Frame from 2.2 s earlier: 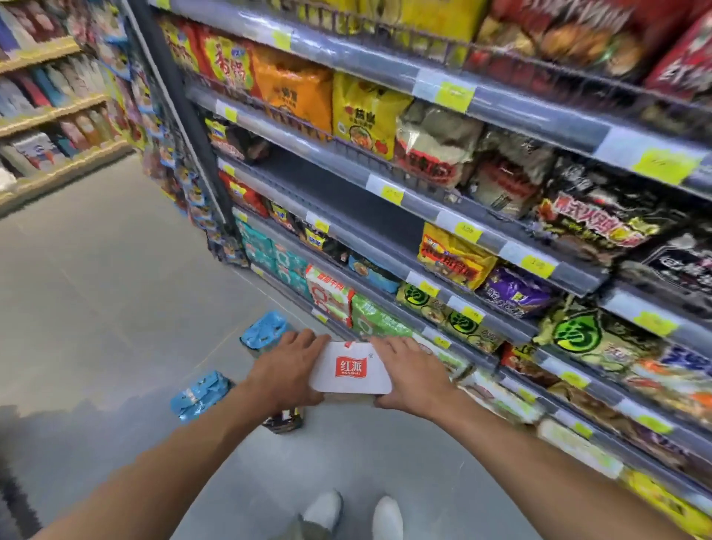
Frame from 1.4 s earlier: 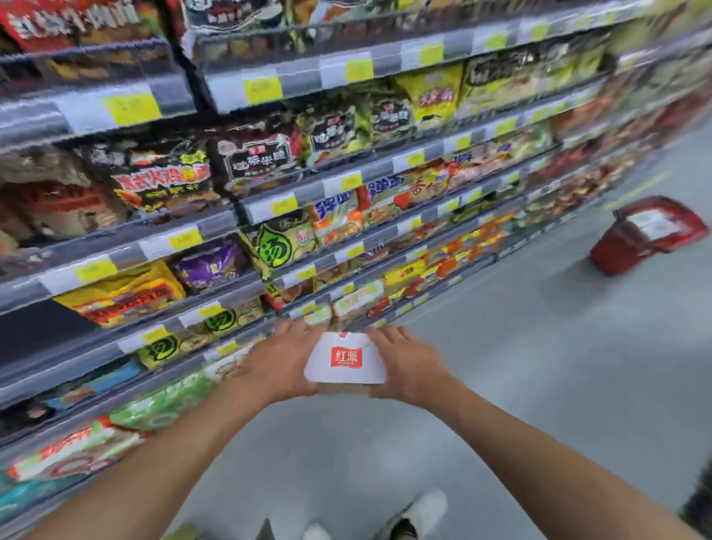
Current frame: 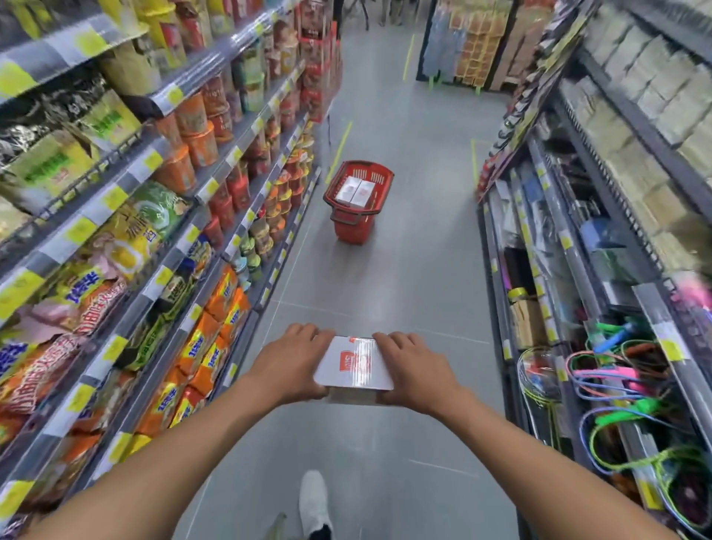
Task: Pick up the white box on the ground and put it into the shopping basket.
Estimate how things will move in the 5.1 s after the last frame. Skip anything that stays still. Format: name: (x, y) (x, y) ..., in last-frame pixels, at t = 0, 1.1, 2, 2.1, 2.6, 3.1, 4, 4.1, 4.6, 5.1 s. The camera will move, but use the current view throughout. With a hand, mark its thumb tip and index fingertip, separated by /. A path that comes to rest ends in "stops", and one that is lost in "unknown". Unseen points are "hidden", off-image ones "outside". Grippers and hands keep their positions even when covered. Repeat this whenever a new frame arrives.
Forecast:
white box with red logo: (354, 364) (408, 163) (403, 113) (401, 111) (384, 104) (381, 122) (368, 160) (366, 159) (363, 179) (365, 166)
left hand: (330, 387)/(336, 332) (398, 171)/(397, 148) (397, 116)/(392, 103) (397, 113)/(391, 101) (383, 108)/(381, 95) (377, 127)/(376, 118) (360, 159)/(362, 159) (359, 159)/(361, 159) (361, 176)/(361, 179) (361, 161)/(363, 161)
right hand: (369, 398)/(376, 338) (420, 176)/(421, 151) (412, 118)/(412, 106) (410, 117)/(411, 104) (385, 107)/(393, 99) (389, 120)/(403, 117) (368, 158)/(377, 158) (365, 160)/(375, 158) (364, 181)/(371, 177) (367, 168)/(373, 166)

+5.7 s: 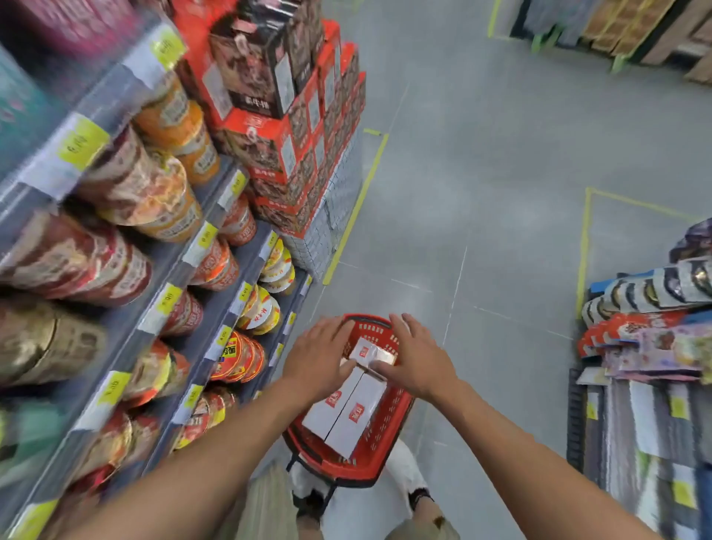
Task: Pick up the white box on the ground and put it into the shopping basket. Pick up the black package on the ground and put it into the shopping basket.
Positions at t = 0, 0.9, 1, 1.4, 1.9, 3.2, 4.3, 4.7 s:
left hand: (357, 355)/(350, 316) outside outside unknown
right hand: (368, 357)/(392, 310) outside outside unknown

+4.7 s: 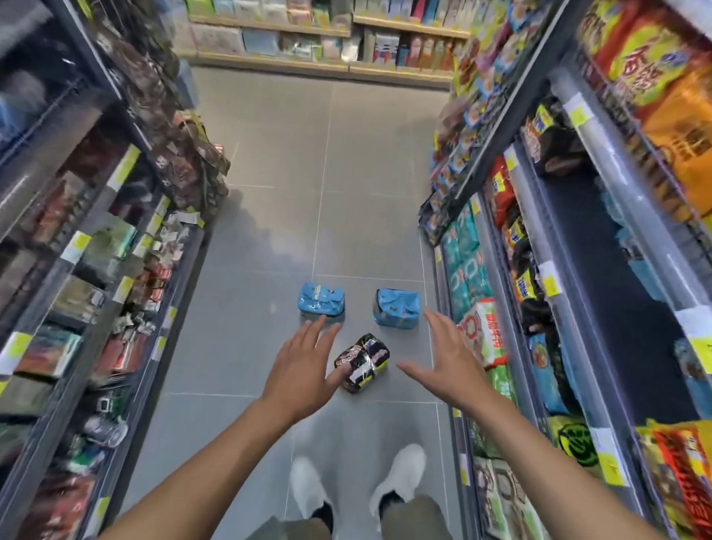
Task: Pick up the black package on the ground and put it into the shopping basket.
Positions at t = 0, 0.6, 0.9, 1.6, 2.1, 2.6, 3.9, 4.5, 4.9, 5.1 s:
black noodle multipack: (362, 363) (362, 363) (362, 363) (362, 363) (357, 354) (296, 311) outside hidden hidden hidden
left hand: (347, 360)/(334, 319) (350, 342)/(334, 334) (335, 355)/(336, 361) (338, 358)/(349, 360) (331, 343)/(345, 347) (235, 311)/(264, 318) outside unknown
right hand: (398, 360)/(426, 307) (378, 337)/(392, 311) (373, 324)/(380, 328) (369, 337)/(364, 353) (371, 323)/(362, 345) (323, 257)/(308, 292) outside unknown

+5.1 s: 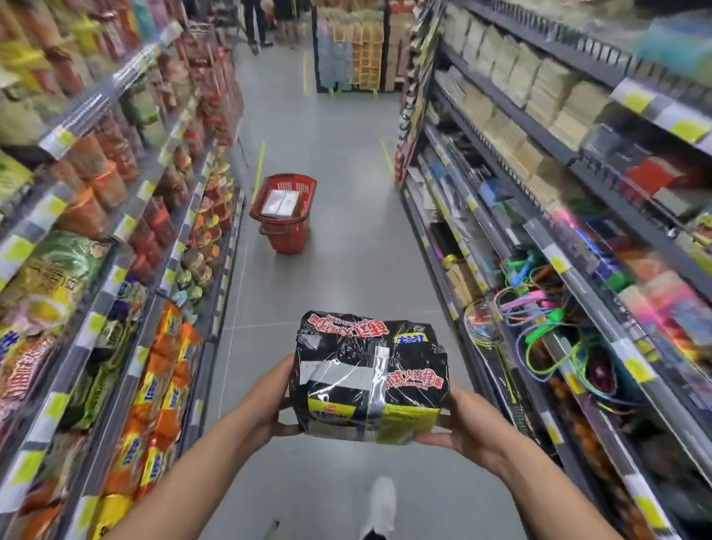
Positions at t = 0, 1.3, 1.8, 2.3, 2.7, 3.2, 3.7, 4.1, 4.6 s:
black noodle multipack: (370, 376) (292, 166) (280, 145) (278, 133) (285, 162) (292, 179) stops
left hand: (312, 354)/(323, 373) (259, 134)/(267, 146) (249, 123)/(253, 129) (255, 116)/(260, 119) (269, 149)/(272, 153) (273, 169)/(271, 170) (264, 135)/(262, 137) (245, 99)/(238, 95) (230, 78)/(212, 71)
right hand: (426, 381)/(410, 379) (311, 145)/(307, 153) (294, 125)/(289, 129) (291, 120)/(286, 121) (292, 147)/(290, 150) (301, 169)/(298, 171) (287, 137)/(289, 141) (260, 91)/(265, 88) (239, 68)/(230, 63)

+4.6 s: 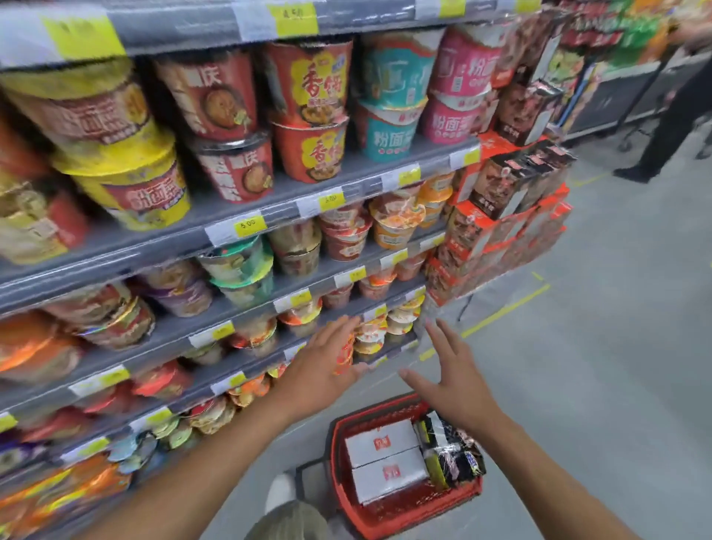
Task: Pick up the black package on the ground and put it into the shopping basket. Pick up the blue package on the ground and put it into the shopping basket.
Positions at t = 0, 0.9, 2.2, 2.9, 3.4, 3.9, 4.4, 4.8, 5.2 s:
left hand: (365, 361)/(356, 312) outside unknown
right hand: (401, 365)/(424, 315) outside unknown

